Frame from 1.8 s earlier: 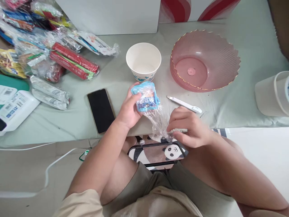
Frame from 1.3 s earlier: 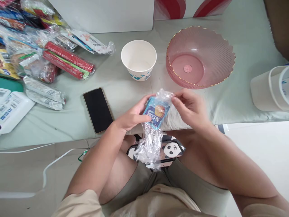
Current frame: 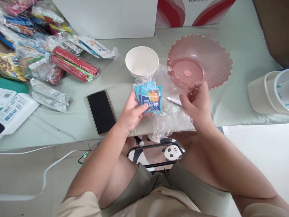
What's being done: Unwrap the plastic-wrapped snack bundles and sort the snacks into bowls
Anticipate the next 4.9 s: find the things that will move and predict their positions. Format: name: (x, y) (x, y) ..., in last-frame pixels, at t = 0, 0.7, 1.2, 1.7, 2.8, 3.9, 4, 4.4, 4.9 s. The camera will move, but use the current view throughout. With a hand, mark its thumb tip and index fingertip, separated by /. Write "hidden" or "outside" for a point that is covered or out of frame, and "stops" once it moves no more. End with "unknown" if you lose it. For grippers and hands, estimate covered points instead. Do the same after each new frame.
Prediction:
blue snack packets: (149, 98) (156, 100) (190, 94) hidden (193, 74) stops
clear plastic wrap: (166, 112) (159, 111) (155, 94) (154, 51) (204, 81) (168, 121) (164, 122) (161, 100) (152, 102)
left hand: (153, 104)/(145, 89) (151, 98)/(152, 100) (147, 69)/(155, 75) (145, 34)/(150, 26) (186, 93)/(182, 83) (156, 118)/(157, 121) (154, 117)/(156, 122) (112, 97)/(131, 103) (115, 115)/(106, 104)
right hand: (179, 98)/(182, 93) (160, 101)/(163, 100) (207, 91)/(201, 89) unknown

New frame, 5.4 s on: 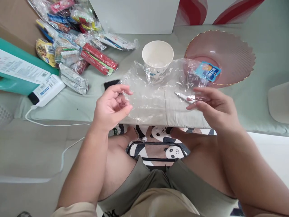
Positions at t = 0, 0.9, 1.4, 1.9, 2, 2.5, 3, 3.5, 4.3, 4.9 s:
clear plastic wrap: (160, 90) (161, 119) (171, 97) (167, 98) (176, 114) (164, 97) (162, 102) (162, 102) (163, 68) hidden
left hand: (134, 108)/(128, 89) (125, 84)/(126, 87) (138, 77)/(152, 85) (159, 95)/(158, 99) (158, 95)/(159, 100) (158, 95)/(152, 78) (156, 98)/(154, 95) (154, 96)/(155, 92) (143, 88)/(143, 81) (118, 76)/(120, 75)
right hand: (194, 101)/(194, 89) (193, 111)/(193, 100) (165, 108)/(165, 108) (177, 103)/(172, 104) (177, 102)/(174, 108) (168, 97)/(175, 86) (170, 100)/(167, 98) (162, 105)/(167, 97) (162, 69)/(167, 59) unknown

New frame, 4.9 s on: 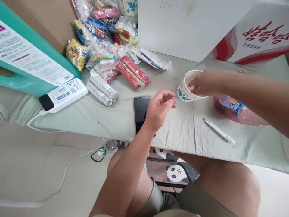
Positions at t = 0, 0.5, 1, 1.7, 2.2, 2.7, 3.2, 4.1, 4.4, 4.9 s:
bundle of red snack sticks: (133, 73) (129, 70) (185, 103) (197, 129) (192, 117) (194, 117) (194, 112) (196, 116) (197, 118) (200, 133)
clear plastic wrap: (133, 73) (129, 69) (184, 100) (197, 129) (192, 117) (194, 117) (194, 111) (196, 117) (196, 120) (196, 147)
white utility knife: (219, 131) (219, 131) (219, 131) (219, 131) (215, 123) (201, 129) (199, 133) (213, 124) (218, 129) (218, 129)
left hand: (174, 100)/(173, 98) (142, 90)/(143, 106) (182, 99)/(180, 100) (201, 135)/(206, 118) (192, 126)/(195, 116) (194, 128)/(192, 122) (197, 119)/(190, 114) unknown

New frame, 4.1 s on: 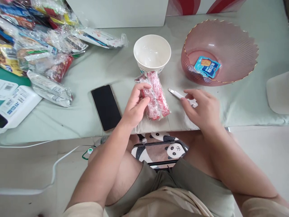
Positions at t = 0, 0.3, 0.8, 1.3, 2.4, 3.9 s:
bundle of red snack sticks: (155, 95) (156, 97) (162, 112) (165, 115) (161, 105) (161, 98)
clear plastic wrap: (155, 96) (156, 99) (159, 128) (158, 128) (159, 109) (153, 97)
right hand: (180, 102)/(180, 96) (167, 115)/(161, 118) (171, 106)/(171, 96) (179, 99)/(178, 101) (154, 113)/(165, 91) (155, 105)/(164, 86)

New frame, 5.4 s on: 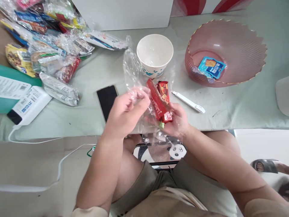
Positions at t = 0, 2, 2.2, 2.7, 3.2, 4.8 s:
bundle of red snack sticks: (161, 101) hidden (233, 40) (211, 63) stops
clear plastic wrap: (144, 96) (98, 90) (100, 93) (90, 100) (87, 115) (165, 93)
brown snack bar: hidden (151, 78) (151, 78) (148, 78) (224, 57) (219, 53)
left hand: (149, 98)/(147, 105) (70, 94)/(65, 99) (67, 94)/(63, 98) (52, 99)/(52, 99) (58, 118)/(62, 127) (116, 98)/(107, 85)

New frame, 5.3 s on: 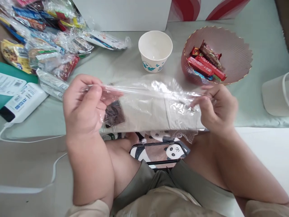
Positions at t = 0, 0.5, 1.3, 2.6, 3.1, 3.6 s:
clear plastic wrap: (154, 105) (150, 123) (166, 92) (160, 105) (160, 106) (166, 114)
left hand: (110, 83)/(103, 87) (141, 101)/(135, 104) (159, 101)/(150, 101) (147, 105)/(150, 105) (155, 101)/(148, 94) (145, 102)/(149, 106)
right hand: (196, 96)/(201, 100) (159, 128)/(153, 109) (170, 101)/(166, 103) (174, 104)/(173, 104) (166, 109)/(169, 109) (183, 103)/(174, 106)

